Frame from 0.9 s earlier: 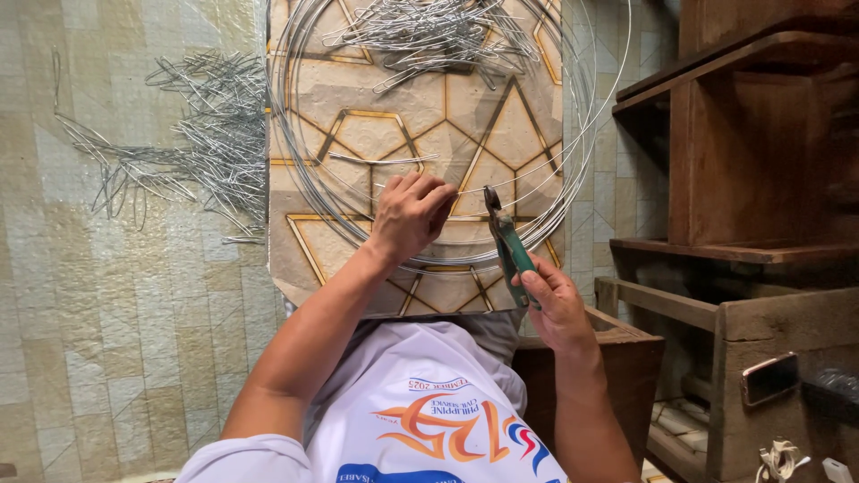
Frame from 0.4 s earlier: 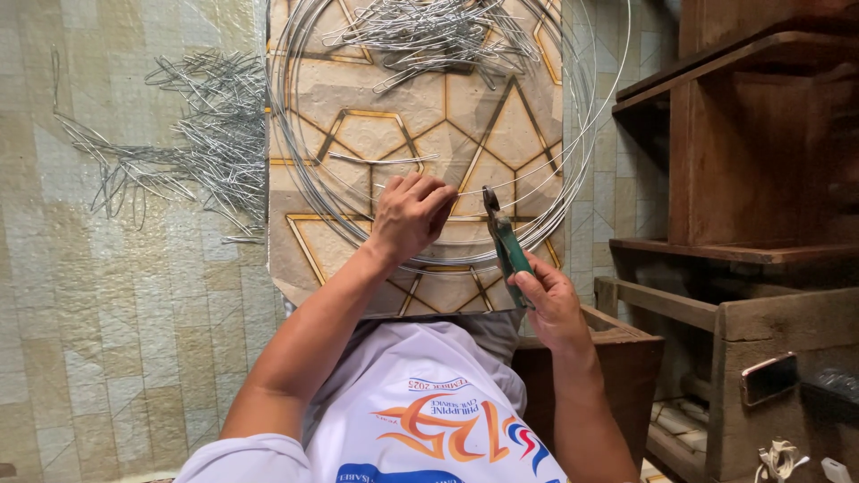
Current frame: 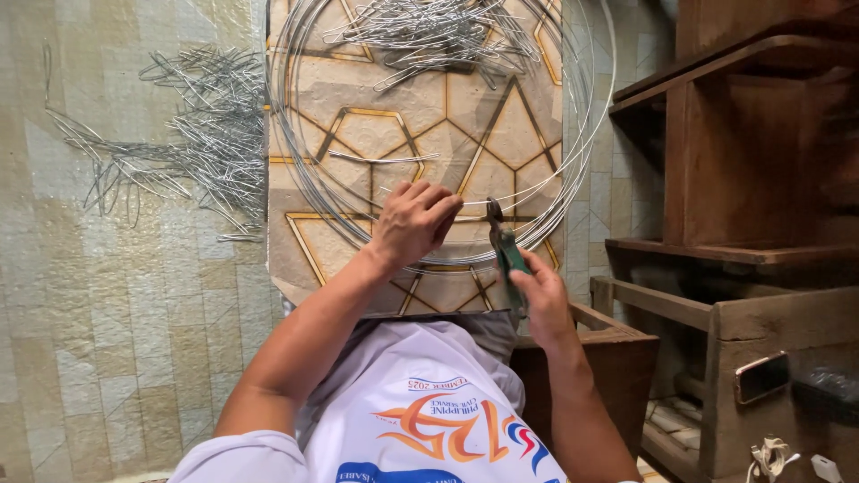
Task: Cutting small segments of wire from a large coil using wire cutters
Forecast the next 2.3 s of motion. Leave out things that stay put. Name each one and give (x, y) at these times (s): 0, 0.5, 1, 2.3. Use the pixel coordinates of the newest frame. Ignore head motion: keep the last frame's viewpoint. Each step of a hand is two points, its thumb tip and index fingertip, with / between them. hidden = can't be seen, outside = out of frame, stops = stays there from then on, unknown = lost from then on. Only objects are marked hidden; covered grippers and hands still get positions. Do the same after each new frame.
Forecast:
green-handled wire cutters: (507, 254) (511, 264) (507, 269) (508, 311)
left hand: (455, 204)/(458, 204) (458, 227)/(462, 222) (482, 236)/(479, 224) (506, 254)/(512, 246)
right hand: (509, 274)/(503, 251) (488, 289)/(503, 281) (482, 295)/(499, 299) (508, 311)/(505, 334)

